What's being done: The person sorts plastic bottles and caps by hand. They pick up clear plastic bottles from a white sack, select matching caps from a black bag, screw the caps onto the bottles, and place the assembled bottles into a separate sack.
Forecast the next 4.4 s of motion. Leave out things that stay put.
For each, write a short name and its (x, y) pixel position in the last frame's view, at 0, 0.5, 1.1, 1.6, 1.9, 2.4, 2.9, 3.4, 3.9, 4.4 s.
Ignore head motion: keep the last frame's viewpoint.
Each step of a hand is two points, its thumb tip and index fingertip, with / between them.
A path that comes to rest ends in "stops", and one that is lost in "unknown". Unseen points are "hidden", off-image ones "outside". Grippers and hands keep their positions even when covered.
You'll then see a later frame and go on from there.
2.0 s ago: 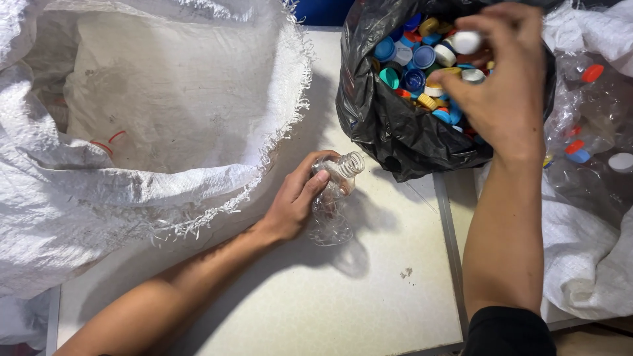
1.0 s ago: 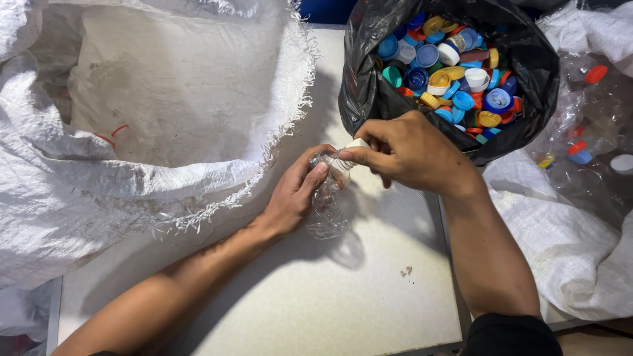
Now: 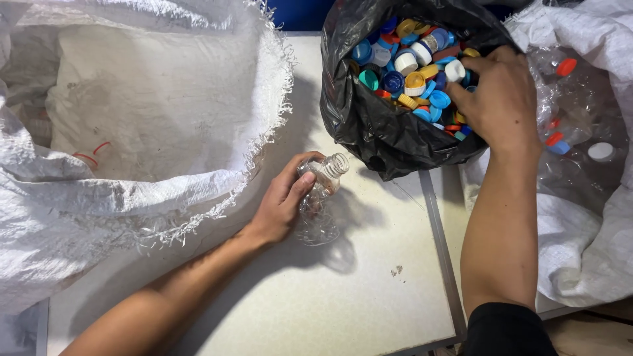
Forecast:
white cap with navy top: (455, 70) (461, 64) (415, 90) (347, 164) (344, 163) hidden hidden hidden hidden hidden
wide white printed cap: hidden hidden hidden hidden hidden hidden (431, 49) (439, 53) (447, 57) (453, 76)
left hand: (311, 172)/(324, 160) (312, 174)/(324, 160) (314, 175)/(327, 161) (314, 174)/(327, 162) (311, 173)/(323, 159) (313, 172)/(325, 157) (313, 173)/(325, 157) (312, 178)/(329, 160) (304, 173)/(323, 147) (304, 169)/(323, 156)
right hand: (450, 86)/(466, 63) (458, 78)/(460, 42) (405, 113)/(411, 80) (356, 175)/(338, 151) (350, 177)/(337, 151) (465, 64)/(468, 39) (436, 60)/(449, 53) (425, 65)/(426, 46) (434, 70)/(456, 40) (434, 79)/(441, 52)

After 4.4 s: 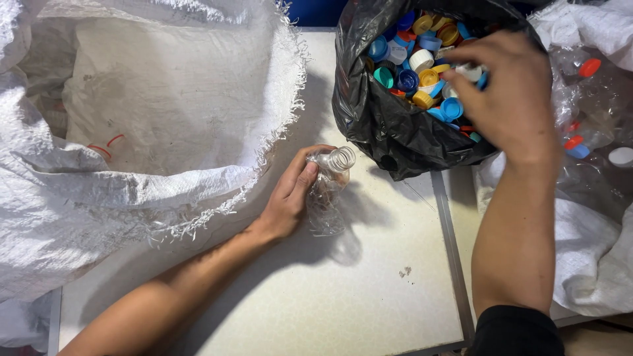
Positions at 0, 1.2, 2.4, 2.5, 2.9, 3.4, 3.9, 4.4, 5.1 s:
clear plastic bottle: (325, 193) (321, 194) (320, 192) (321, 193) (321, 197) (454, 145) (587, 118) hidden hidden
blue bottle cap: hidden (331, 156) (334, 151) (336, 152) (333, 160) (524, 137) outside (618, 100) (618, 100)
left hand: (313, 164)/(332, 152) (310, 163)/(327, 152) (301, 159)/(313, 147) (303, 159)/(314, 148) (307, 161)/(323, 153) (296, 163)/(316, 134) (303, 164)/(320, 135) (329, 172)/(337, 175) (327, 170)/(330, 164)
right hand: (449, 74)/(457, 47) (341, 174)/(327, 145) (311, 151)/(337, 151) (314, 148)/(343, 154) (312, 166)/(314, 139) (482, 151)/(494, 120) (611, 111)/(610, 90) (571, 87)/(591, 68) (150, 102)/(135, 61)

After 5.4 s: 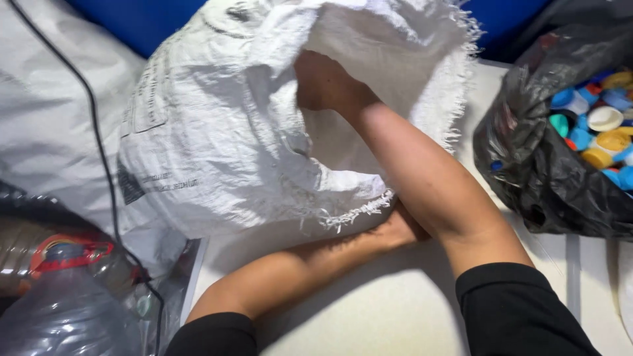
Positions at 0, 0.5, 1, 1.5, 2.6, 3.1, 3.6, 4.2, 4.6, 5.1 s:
crumpled clear bottle with red neck ring: hidden (404, 114) (465, 215) (464, 227) (464, 228) (460, 227) (452, 238) (438, 240) (432, 239) (426, 240)
red bottle cap: hidden hidden hidden hidden outside outside (497, 210) (498, 219) (484, 221) (468, 225)
left hand: (433, 206)/(438, 194) (449, 200)/(445, 183) (454, 216)/(458, 183) (449, 213)/(455, 210) (452, 215)/(453, 214) (453, 215)/(453, 212) (453, 221)/(459, 212) (441, 213)/(441, 227) (435, 195)/(441, 239) (433, 194)/(438, 233)
right hand: (297, 100)/(282, 75) (404, 125)/(415, 107) (473, 221)/(453, 222) outside outside outside (519, 211)/(505, 198) (510, 234)/(499, 207) (498, 245)/(487, 225) (472, 236)/(469, 216)

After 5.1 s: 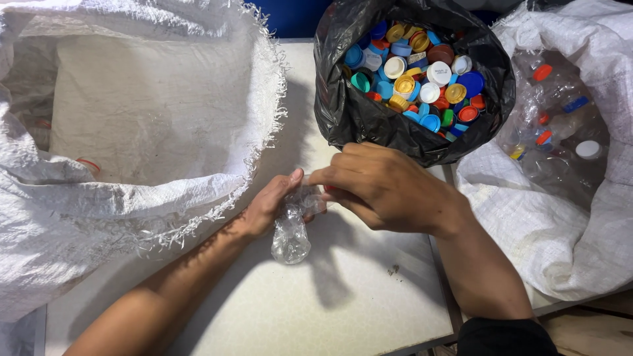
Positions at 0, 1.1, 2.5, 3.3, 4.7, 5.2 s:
crumpled clear bottle with red neck ring: (295, 218) (580, 113) (495, 154) stops
small crushed clear bottle: hidden hidden hidden (302, 162) (310, 173) (312, 175)
red bottle cap: (328, 188) (614, 123) (487, 174) stops
left hand: (297, 170)/(322, 203) (300, 166)/(327, 168) (314, 189)/(322, 193) (289, 165)/(311, 149) (309, 178)/(321, 186) (310, 180)/(322, 189)
right hand: (324, 199)/(316, 181) (590, 127)/(608, 121) (153, 167)/(101, 123) (298, 165)/(316, 169) (446, 99)/(436, 77) (442, 117)/(436, 72)

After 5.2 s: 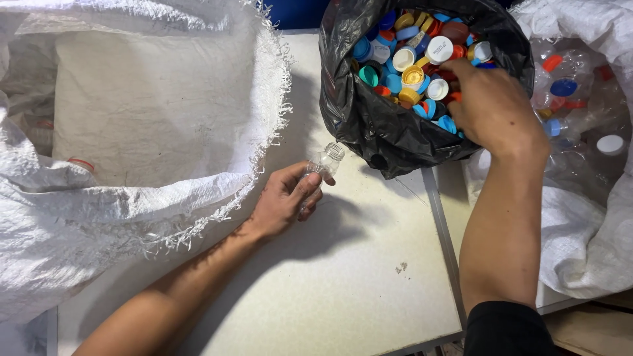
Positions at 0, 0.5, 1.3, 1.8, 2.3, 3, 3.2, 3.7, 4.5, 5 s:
orange-red bottle cap: (454, 98) (389, 119) (369, 140) (450, 70) (482, 60) hidden hidden hidden hidden hidden
orange-red bottle cap: hidden hidden hidden hidden hidden hidden hidden (454, 85) (372, 132) (432, 48)
right hand: (455, 109)/(449, 61) (397, 129)/(388, 103) (382, 154)/(366, 126) (446, 86)/(446, 64) (478, 78)/(475, 48) (466, 79)/(471, 75) (468, 76)/(472, 55) (456, 93)/(461, 79) (386, 130)/(366, 128) (445, 61)/(439, 40)

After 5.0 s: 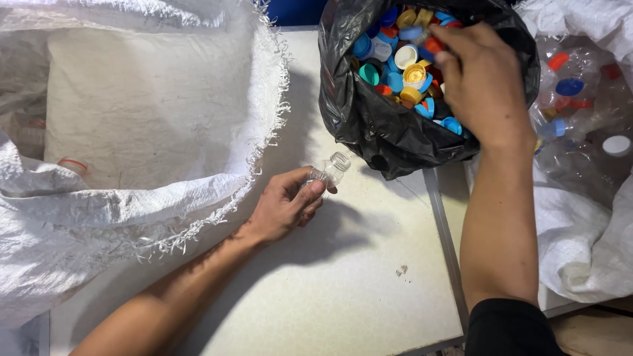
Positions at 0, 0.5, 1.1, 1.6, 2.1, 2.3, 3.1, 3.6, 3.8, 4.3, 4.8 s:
small crushed clear bottle: (324, 176) (323, 177) (323, 176) (325, 177) (322, 177) (323, 179) (315, 176) (310, 191) (307, 198) (305, 191) (304, 197)
dark blue bottle cap: hidden (447, 46) (469, 65) (463, 76) (455, 90) stops
orange-red bottle cap: hidden hidden hidden (439, 53) (342, 160) (342, 161) (326, 160) (317, 159) (313, 158) (315, 159) hidden
left hand: (322, 183)/(330, 194) (321, 185)/(330, 195) (320, 185)/(329, 196) (321, 185)/(330, 195) (322, 185)/(331, 196) (322, 186)/(331, 198) (308, 174)/(318, 180) (310, 173)/(319, 162) (307, 171)/(320, 172) (297, 170)/(320, 180) (299, 173)/(318, 173)
right hand: (446, 57)/(440, 36) (436, 59)/(444, 34) (450, 67)/(452, 57) (437, 61)/(441, 46) (348, 156)/(329, 151) (343, 156)/(332, 147) (310, 154)/(338, 154) (310, 150)/(330, 150) (312, 165)/(318, 156) (316, 164)/(306, 149) (301, 169)/(322, 160)

